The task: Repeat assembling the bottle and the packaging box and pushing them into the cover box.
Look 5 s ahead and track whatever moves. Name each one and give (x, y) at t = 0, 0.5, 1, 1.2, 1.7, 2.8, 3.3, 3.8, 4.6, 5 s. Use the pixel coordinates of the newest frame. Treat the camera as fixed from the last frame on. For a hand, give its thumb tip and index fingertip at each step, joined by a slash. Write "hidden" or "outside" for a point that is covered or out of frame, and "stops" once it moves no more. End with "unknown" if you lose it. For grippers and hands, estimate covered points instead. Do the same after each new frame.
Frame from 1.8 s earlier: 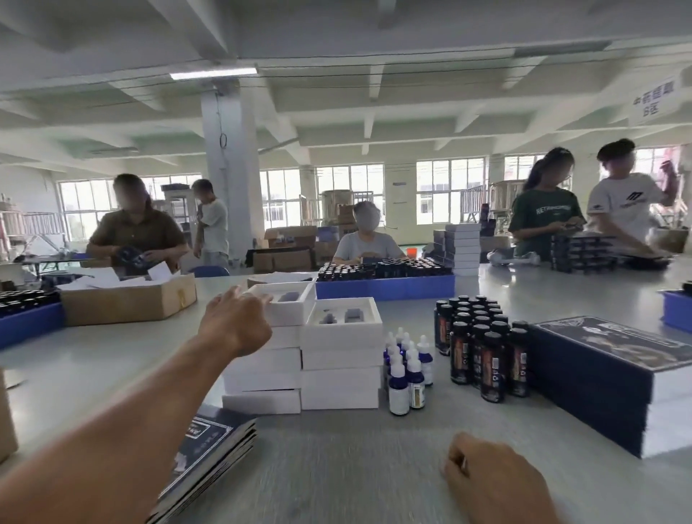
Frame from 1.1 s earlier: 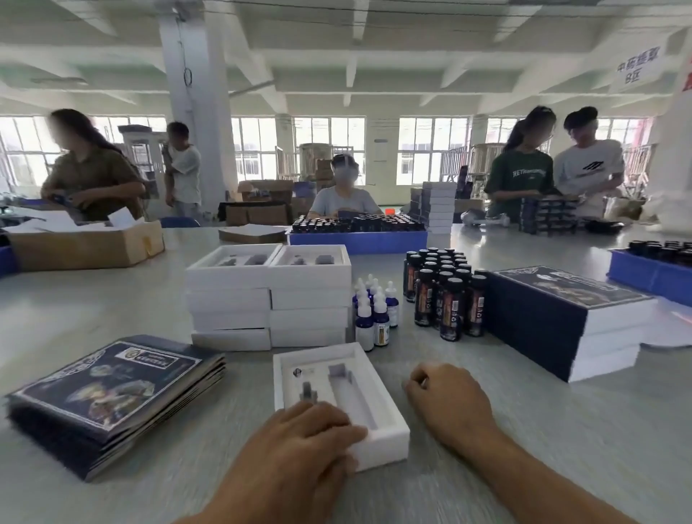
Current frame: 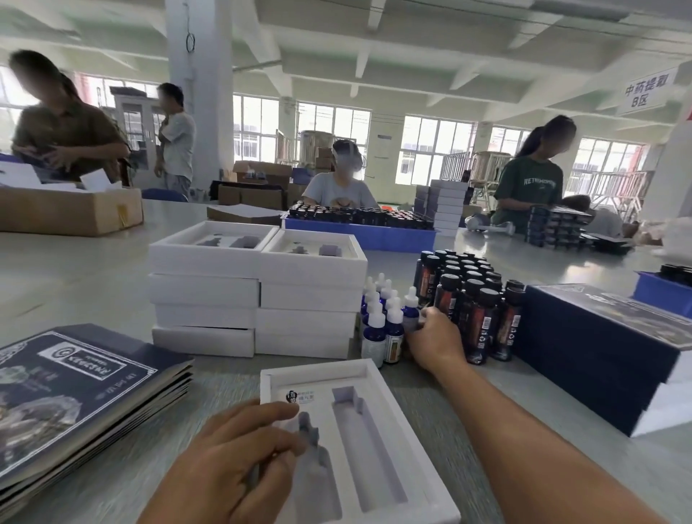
white foam tray: (351, 448) (360, 481) (344, 488) (341, 491) (329, 503) (420, 492) outside outside outside outside
blue dropper bottle: (411, 313) (383, 410) (310, 521) (314, 513) outside outside outside outside outside outside
black bottle with orange label: (481, 326) (481, 326) (481, 326) (481, 326) (481, 326) (484, 326) (454, 398) (415, 492) (398, 491) (402, 493)
left hand: (293, 471)/(320, 459) (287, 439)/(304, 388) (289, 437)/(309, 403) (288, 439)/(309, 410) outside/(345, 447) outside outside/(396, 486) outside/(389, 499) outside/(384, 490) outside/(383, 494)
right hand: (407, 323)/(414, 326) (369, 427)/(382, 369) (307, 485)/(299, 461) (318, 482)/(306, 455) (321, 486)/(322, 498) (466, 341)/(490, 357) (442, 429)/(450, 405) (408, 519)/(409, 429) outside/(405, 451) (418, 511)/(407, 451)

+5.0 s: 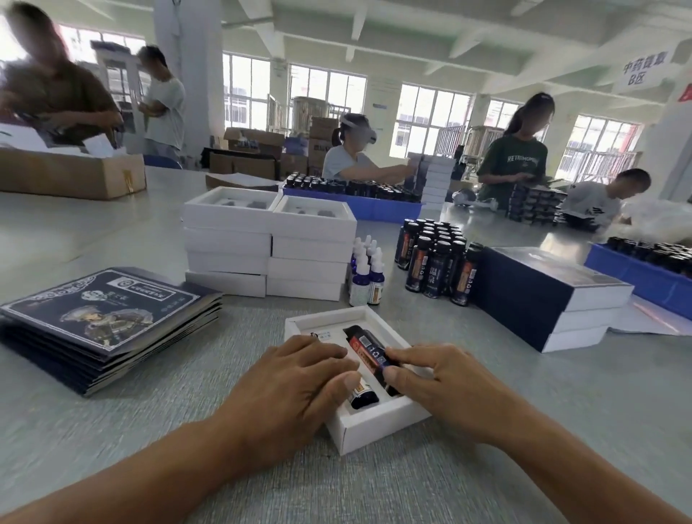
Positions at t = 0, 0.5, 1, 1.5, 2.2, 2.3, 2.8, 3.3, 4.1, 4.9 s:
white foam tray: (355, 375) (362, 359) hidden hidden (447, 366) (449, 368) (464, 367) (459, 353) (443, 356) (438, 377)
blue dropper bottle: (360, 391) (380, 374) hidden hidden (460, 372) (464, 374) (480, 373) (477, 355) (460, 359) (447, 384)
black bottle with orange label: (373, 357) (380, 341) hidden hidden (441, 344) (444, 346) (456, 344) (464, 333) (451, 337) (430, 355)
navy printed box sleeve: (108, 308) (108, 308) hidden hidden (311, 338) (314, 342) (303, 348) (286, 356) (279, 344) (279, 351)
left hand: (353, 371)/(361, 359) (398, 426)/(385, 350) unknown
right hand: (382, 365)/(379, 341) (403, 341)/(397, 338) unknown

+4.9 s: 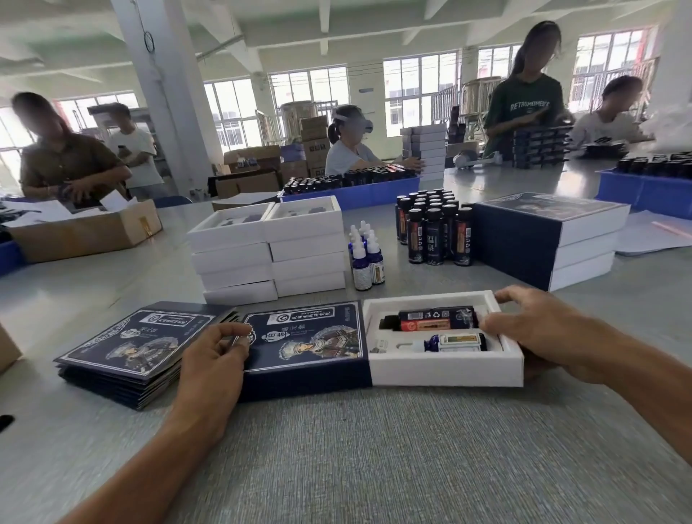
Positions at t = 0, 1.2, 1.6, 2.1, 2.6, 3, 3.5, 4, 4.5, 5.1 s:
white foam tray: (441, 338) (423, 348) (428, 349) (433, 348) (426, 352) (421, 351) hidden hidden hidden (588, 207)
blue dropper bottle: (451, 342) (418, 353) (420, 354) (422, 354) hidden hidden hidden hidden hidden hidden
black bottle with orange label: (430, 320) (412, 327) (412, 328) (414, 328) hidden hidden hidden hidden hidden hidden
navy printed box sleeve: (303, 348) (332, 351) (342, 352) (347, 353) (353, 353) (353, 354) (354, 347) hidden hidden (532, 194)
left hand: (248, 338)/(254, 327) (296, 338)/(285, 319) (312, 339)/(297, 318) (316, 340)/(295, 311) (324, 344)/(307, 318) (326, 346)/(308, 318) (336, 356)/(319, 308) unknown
right hand: (478, 324)/(484, 303) (443, 311)/(443, 327) (432, 332)/(427, 331) (434, 335)/(426, 326) (416, 346)/(413, 331) (409, 347)/(405, 342) (408, 334)/(409, 331) unknown

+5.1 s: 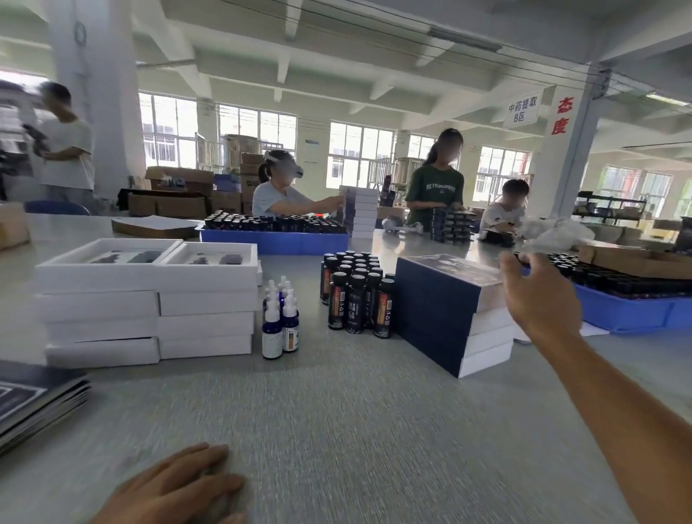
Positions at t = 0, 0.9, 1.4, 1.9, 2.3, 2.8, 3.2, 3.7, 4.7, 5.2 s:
white foam tray: (108, 265) (108, 265) (108, 265) (108, 265) (115, 265) (93, 292) (176, 422) (213, 423) (176, 444) (291, 409)
blue dropper bottle: (271, 334) (264, 326) (263, 346) (247, 362) (240, 362) (260, 354) (267, 360) (183, 399) (172, 467) (232, 443)

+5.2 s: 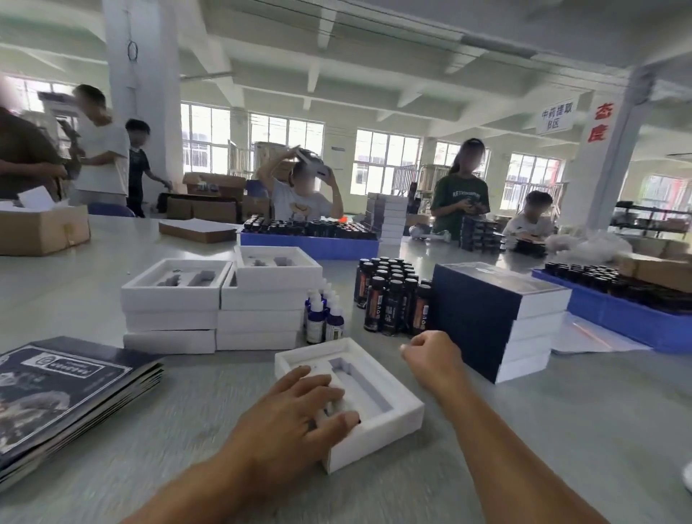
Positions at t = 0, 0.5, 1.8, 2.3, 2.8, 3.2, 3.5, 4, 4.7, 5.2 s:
white foam tray: (348, 398) (359, 390) (323, 407) (322, 415) (313, 411) (306, 407) (308, 409) (309, 403) (308, 406) (362, 411)
blue dropper bottle: (305, 420) (355, 403) (341, 429) (341, 434) (332, 431) (325, 427) (314, 419) (315, 412) (311, 415) (379, 414)
black bottle with orange label: (421, 309) (422, 306) (343, 385) (342, 395) (331, 392) (327, 389) (325, 389) (326, 382) (319, 389) (368, 388)
navy printed box sleeve: (59, 389) (59, 389) (59, 389) (59, 389) (59, 389) (59, 389) (59, 389) (59, 389) (63, 388) (204, 440)
left hand: (356, 412)/(349, 382) (354, 406)/(362, 390) (333, 416)/(334, 394) (334, 423)/(332, 396) (323, 411)/(323, 395) (316, 406)/(318, 386) (301, 384)/(296, 356) (224, 270)/(210, 249) (58, 340)/outside (159, 408)/(156, 372)
right hand: (403, 350)/(406, 357) (406, 323)/(424, 333) (341, 389)/(342, 363) (344, 397)/(340, 371) (348, 384)/(342, 376) (351, 378)/(342, 377) (339, 385)/(339, 376) (345, 382)/(342, 378) (337, 390)/(336, 388) (392, 382)/(435, 417)

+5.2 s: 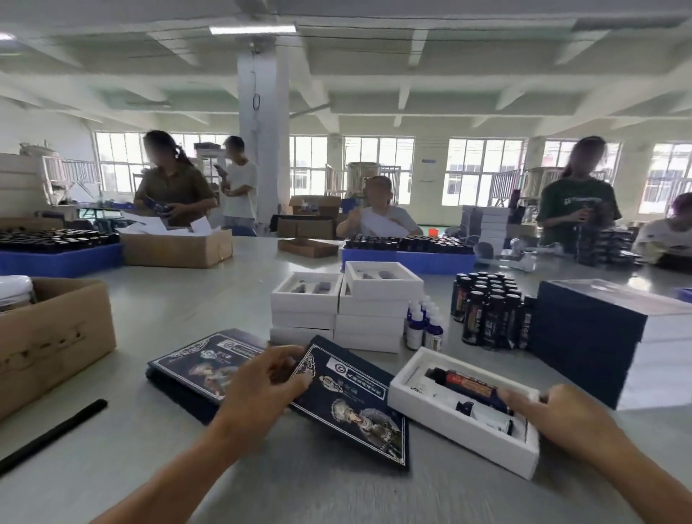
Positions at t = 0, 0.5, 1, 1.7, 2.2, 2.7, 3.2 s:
white foam tray: (465, 408) (476, 400) (493, 421) (483, 434) (491, 442) (479, 436) (462, 436)
blue dropper bottle: (481, 415) (492, 409) (509, 427) (492, 440) (500, 451) (480, 443) (449, 440)
black bottle with orange label: (470, 389) (480, 382) (493, 399) (474, 409) (480, 415) (464, 411) (447, 410)
navy printed box sleeve: (348, 400) (361, 394) (357, 406) (357, 406) (358, 408) (369, 412) (386, 418)
left hand: (310, 378)/(308, 352) (321, 369)/(312, 361) (307, 376)/(306, 376) (303, 377)/(304, 376) (301, 379)/(302, 377) (318, 381)/(316, 366) (345, 392)/(334, 368)
right hand: (494, 387)/(540, 427) (519, 414)/(533, 428) (547, 416)/(565, 441) (526, 425)/(536, 440) (531, 437)/(535, 443) (502, 417)/(513, 436) (457, 405)/(456, 431)

